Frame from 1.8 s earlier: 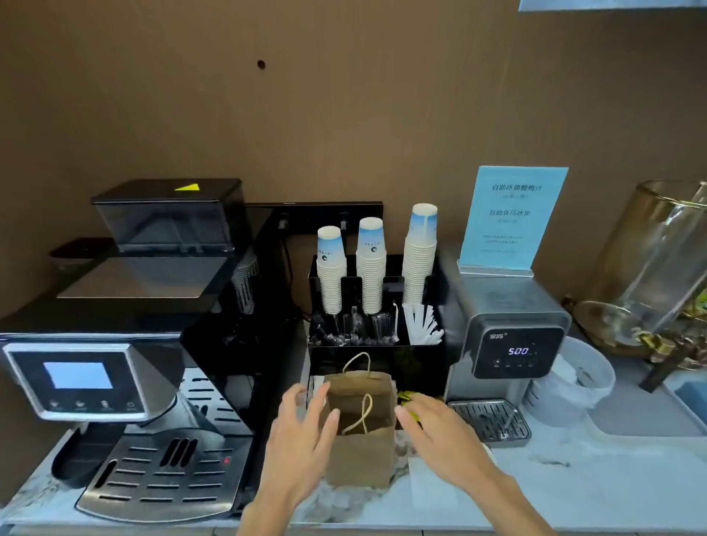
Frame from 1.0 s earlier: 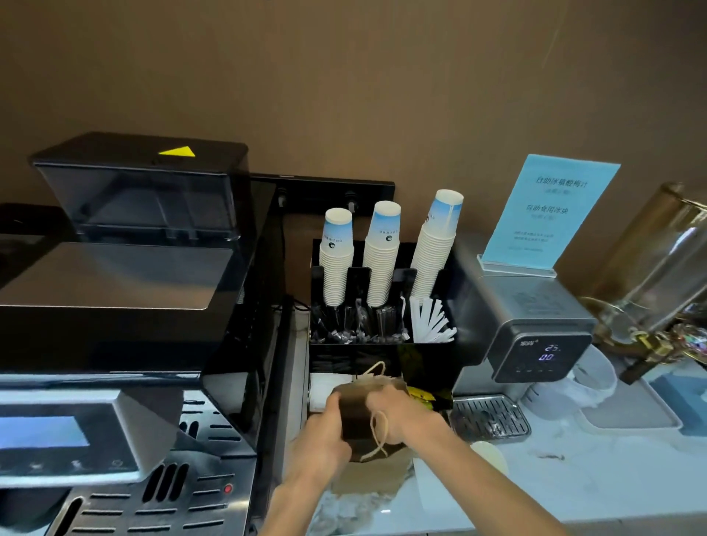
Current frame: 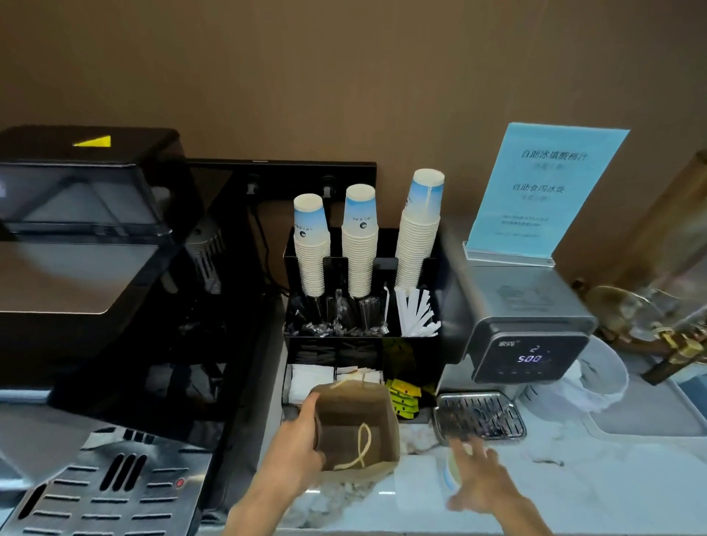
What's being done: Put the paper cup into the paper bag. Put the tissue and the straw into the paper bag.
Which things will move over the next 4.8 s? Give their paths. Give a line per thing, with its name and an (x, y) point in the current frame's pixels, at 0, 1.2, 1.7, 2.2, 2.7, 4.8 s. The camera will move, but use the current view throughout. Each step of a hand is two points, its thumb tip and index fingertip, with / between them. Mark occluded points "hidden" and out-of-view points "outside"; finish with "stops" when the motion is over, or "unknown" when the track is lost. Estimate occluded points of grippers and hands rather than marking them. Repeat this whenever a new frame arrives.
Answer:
paper cup: (453, 472) hidden hidden (354, 449) stops

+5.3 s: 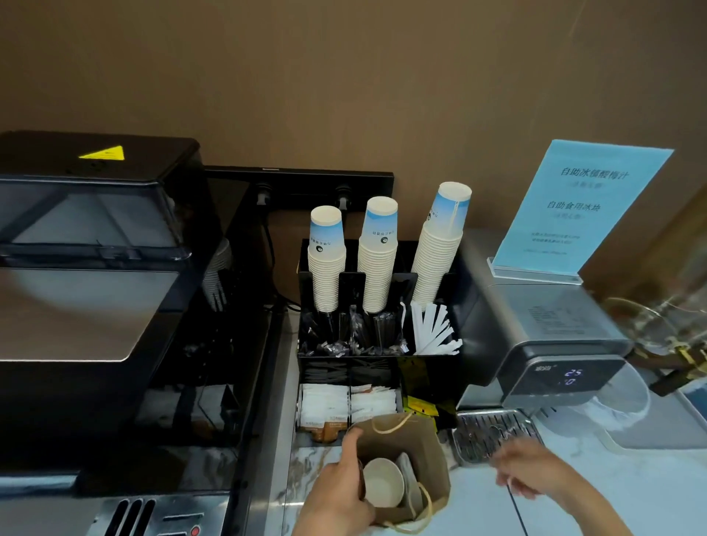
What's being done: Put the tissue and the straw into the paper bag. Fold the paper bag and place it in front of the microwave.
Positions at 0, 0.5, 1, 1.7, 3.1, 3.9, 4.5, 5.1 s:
brown paper bag: (400, 471) (401, 468) (399, 471) (401, 471) (399, 469) (394, 496) (388, 497) (399, 488)
thin black straw: (516, 508) (494, 489) (480, 499) (476, 417) hidden hidden hidden hidden
left hand: (369, 502)/(361, 422) (404, 509)/(360, 421) (402, 515)/(361, 422) (400, 512)/(362, 420) (336, 527)/(343, 479) (340, 490)/(374, 490) (375, 476)/(376, 476) (376, 468)/(350, 491)
right hand: (504, 473)/(509, 486) (503, 482)/(509, 484) (488, 502)/(495, 484) (484, 405)/(469, 420) (473, 518)/(452, 474) (436, 484)/(419, 493) (391, 487)/(401, 485) (432, 478)/(454, 503)

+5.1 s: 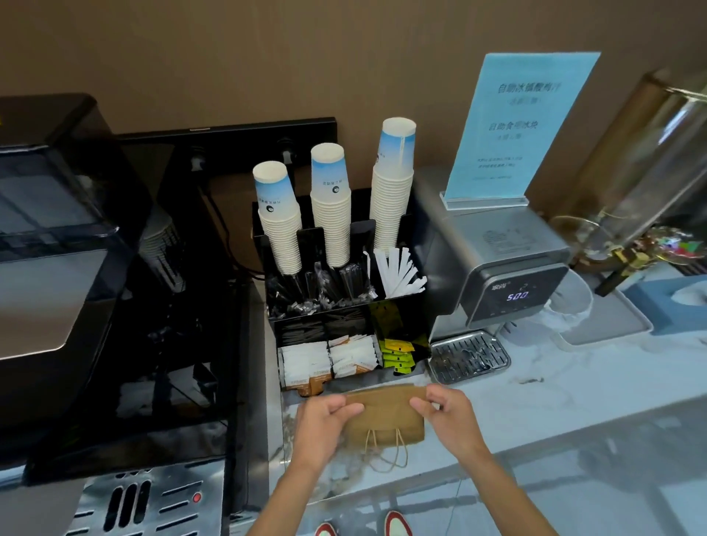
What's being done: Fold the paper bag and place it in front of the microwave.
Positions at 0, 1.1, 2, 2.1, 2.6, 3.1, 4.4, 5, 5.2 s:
brown paper bag: (383, 417) outside outside outside outside outside outside outside outside
left hand: (361, 405)/(338, 429) outside outside outside outside outside outside outside outside
right hand: (412, 403)/(434, 418) outside outside outside outside outside outside outside outside

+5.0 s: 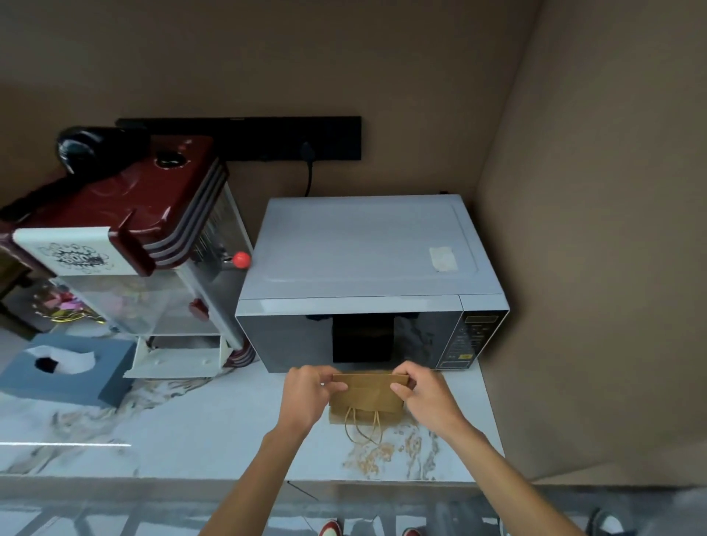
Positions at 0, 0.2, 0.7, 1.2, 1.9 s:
brown paper bag: (367, 398) (364, 404) (359, 412) stops
left hand: (344, 382)/(342, 377) (336, 392)/(343, 388) (356, 381)/(351, 387) (341, 382)/(337, 394) (337, 383)/(337, 395)
right hand: (394, 385)/(392, 385) (385, 391)/(386, 388) (371, 384)/(369, 390) (381, 387)/(384, 384) (405, 391)/(387, 381)

